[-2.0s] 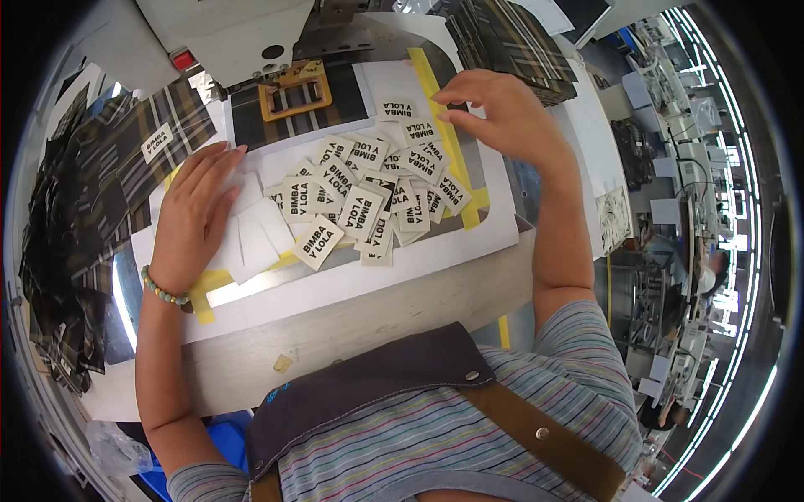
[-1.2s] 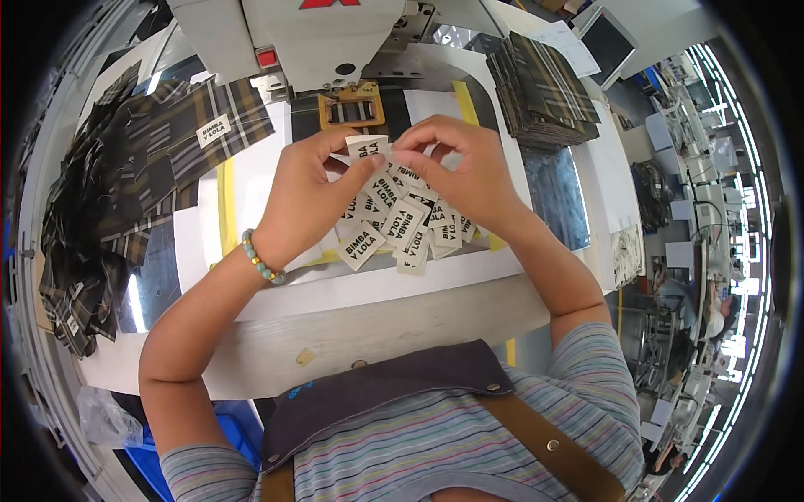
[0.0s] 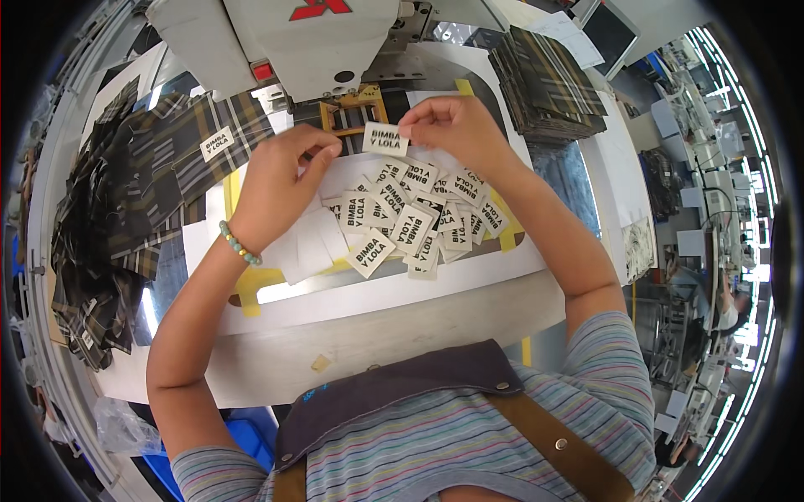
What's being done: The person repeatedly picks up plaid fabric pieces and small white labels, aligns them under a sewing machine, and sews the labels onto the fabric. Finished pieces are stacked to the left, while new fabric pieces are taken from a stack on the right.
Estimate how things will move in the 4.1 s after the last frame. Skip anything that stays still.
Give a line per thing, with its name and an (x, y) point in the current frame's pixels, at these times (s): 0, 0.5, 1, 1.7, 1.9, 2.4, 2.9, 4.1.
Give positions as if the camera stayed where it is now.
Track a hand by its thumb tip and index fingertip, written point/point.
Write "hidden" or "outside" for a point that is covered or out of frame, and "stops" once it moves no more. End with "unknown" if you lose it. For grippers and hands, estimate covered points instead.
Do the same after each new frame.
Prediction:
white BIMBA Y LOLA label: (386, 139) (355, 116) (356, 117) (347, 117) (346, 117) (346, 118) (346, 119) (350, 108)
left hand: (333, 153)/(333, 147) (330, 155)/(337, 130) (336, 161)/(338, 126) (325, 158)/(334, 129) (306, 154)/(314, 130) stops
right hand: (402, 134)/(401, 131) (364, 105)/(365, 104) (366, 107)/(364, 101) (378, 128)/(352, 121) (378, 125)/(349, 123) (378, 128)/(345, 127) (379, 127)/(345, 127) (445, 94)/(426, 83)

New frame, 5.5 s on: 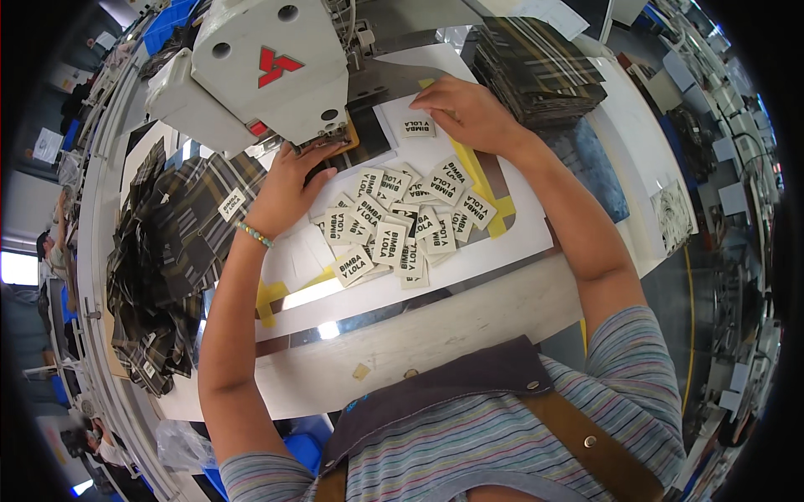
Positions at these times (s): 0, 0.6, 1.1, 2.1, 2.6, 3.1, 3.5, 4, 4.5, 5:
white BIMBA Y LOLA label: (330, 138) (329, 141) (329, 141) (242, 200) (239, 191) (236, 182) stops
dark plaid fabric piece: (350, 148) (350, 148) (352, 160) (237, 205) (249, 188) (233, 183) (236, 182) (232, 189) stops
blank white backing piece: hidden hidden hidden hidden hidden hidden (313, 215) (344, 195) (427, 150) (402, 136)
left hand: (330, 172)/(337, 145) (291, 189)/(288, 166) (324, 183)/(312, 167) (214, 226)/(207, 224) (278, 193)/(261, 157) (251, 183)/(235, 159) (248, 182)/(240, 163) (329, 199)/(332, 186) (329, 237)/(319, 206) (368, 230)/(365, 187)
right hand: (435, 111)/(415, 104) (388, 147)/(375, 137) (414, 160)/(410, 139) (408, 170)/(412, 161) (360, 216)/(361, 205) (310, 252)/(310, 232) (326, 216)/(331, 208) (351, 212)/(366, 211) (427, 148)/(428, 147) (401, 120)/(399, 121)

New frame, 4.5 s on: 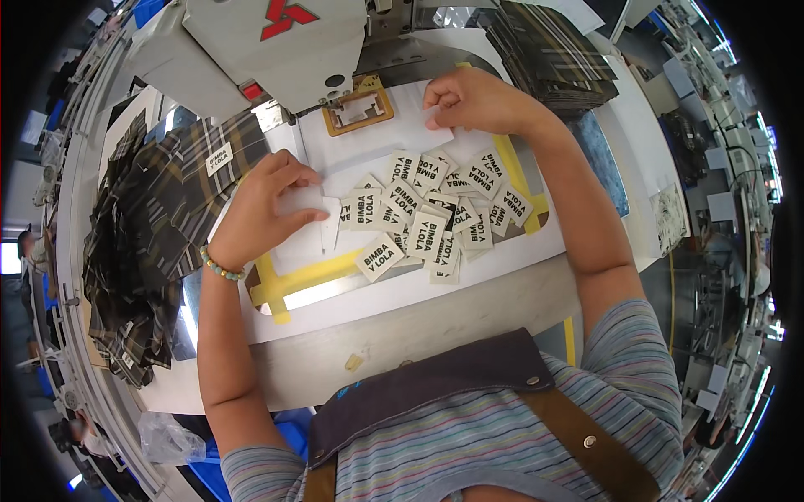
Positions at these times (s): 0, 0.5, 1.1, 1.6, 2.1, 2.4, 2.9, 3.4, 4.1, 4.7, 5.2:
dark plaid fabric piece: hidden hidden hidden hidden hidden hidden hidden (557, 49) (538, 25) (453, 78) (460, 99)
blank white backing piece: (433, 128) (405, 112) (362, 110) (355, 110) stops
left hand: (322, 218)/(312, 183) (366, 211)/(365, 164) (377, 194)/(368, 153) (371, 192)/(356, 144) (374, 191)/(356, 140) (381, 189)/(364, 131) (381, 183)/(362, 127) (352, 201)/(340, 162) (343, 220)/(337, 180) (404, 143)/(422, 103) (403, 132)/(409, 124)
right hand: (432, 126)/(432, 126) (404, 95)/(401, 96) (389, 103)/(390, 100) (426, 124)/(406, 110) (389, 167)/(380, 130) (389, 167)/(379, 131) (415, 137)/(408, 107) (466, 126)/(464, 112) (563, 45)/(562, 42) (428, 141)/(433, 127) (509, 129)/(505, 123)

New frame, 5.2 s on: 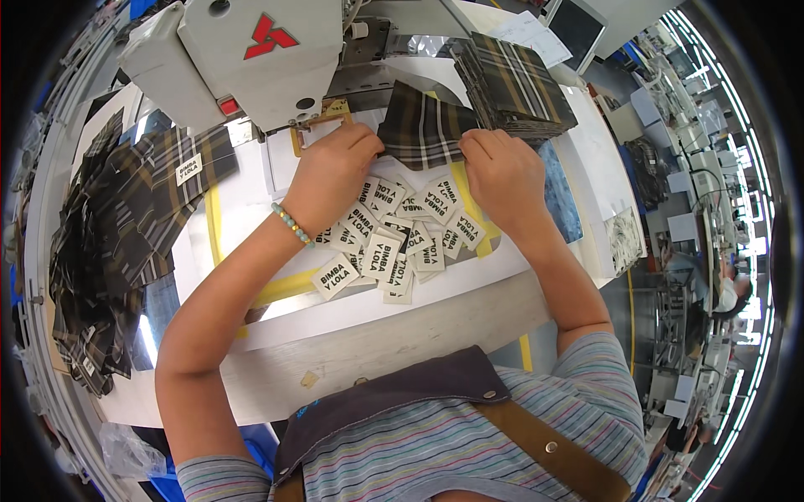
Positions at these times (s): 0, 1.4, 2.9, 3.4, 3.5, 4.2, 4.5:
dark plaid fabric piece: (425, 128) (406, 133) (323, 144) stops
left hand: (367, 157)/(374, 149) (343, 169)/(349, 164) (280, 220)/(289, 186) (272, 220)/(286, 181) (270, 220)/(285, 182) (265, 215)/(280, 166) (268, 220)/(282, 169)
right hand: (468, 159)/(465, 152) (444, 149)/(439, 144) (402, 170)/(384, 149) (392, 191)/(380, 154) (393, 192)/(381, 155) (399, 182)/(384, 158) (399, 183)/(385, 158)

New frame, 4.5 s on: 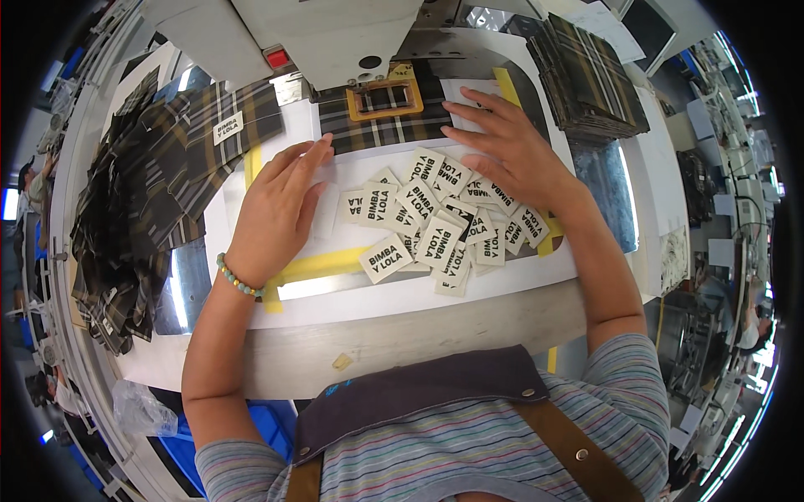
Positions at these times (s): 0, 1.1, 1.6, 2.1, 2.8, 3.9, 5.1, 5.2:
white BIMBA Y LOLA label: hidden (490, 108) (465, 99) (403, 161) (398, 133) (387, 104) stops
left hand: (313, 189)/(334, 134) (316, 187)/(325, 143) (333, 179)/(336, 143) (398, 164)/(400, 133) (371, 131)/(379, 133) (366, 155)/(370, 116) (359, 151)/(365, 114) (358, 151)/(365, 115)
right hand: (463, 163)/(449, 133) (536, 115)/(530, 96) (495, 116)/(488, 104) (449, 145)/(435, 120) (424, 143)/(416, 141) (398, 92)/(403, 89) (432, 122)/(403, 109) (429, 120)/(402, 108)

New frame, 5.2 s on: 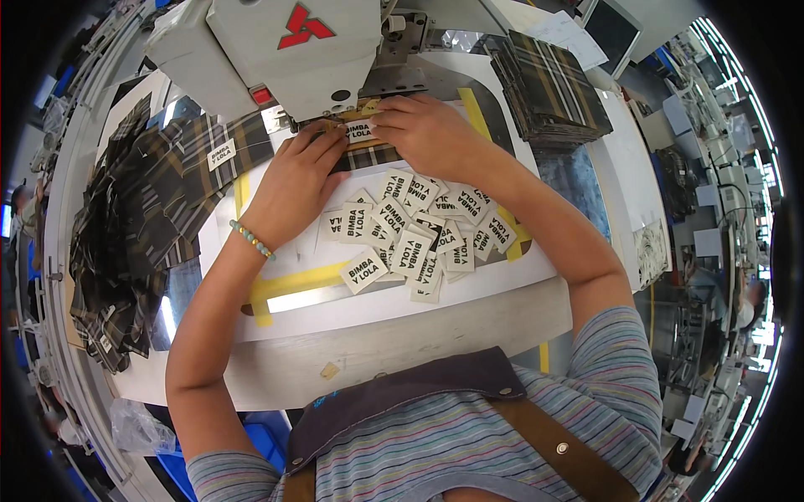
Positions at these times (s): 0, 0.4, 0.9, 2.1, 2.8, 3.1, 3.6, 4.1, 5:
white BIMBA Y LOLA label: (359, 131) (350, 134) (350, 132) (358, 119) (358, 121) (344, 130) (348, 132) (347, 126) (334, 122)
left hand: (338, 175)/(344, 141) (321, 169)/(326, 138) (319, 176)/(323, 145) (319, 173)/(323, 141) (311, 169)/(322, 138) (336, 166)/(347, 136) (332, 170)/(343, 140) (332, 160)/(345, 134) (284, 166)/(280, 137)
right hand: (402, 142)/(377, 132) (388, 147)/(356, 139) (387, 146)/(356, 139) (386, 132)/(361, 126) (457, 114)/(438, 101) (460, 114)/(441, 102) (458, 116)/(443, 106) (457, 118)/(443, 109) (396, 144)/(383, 130)

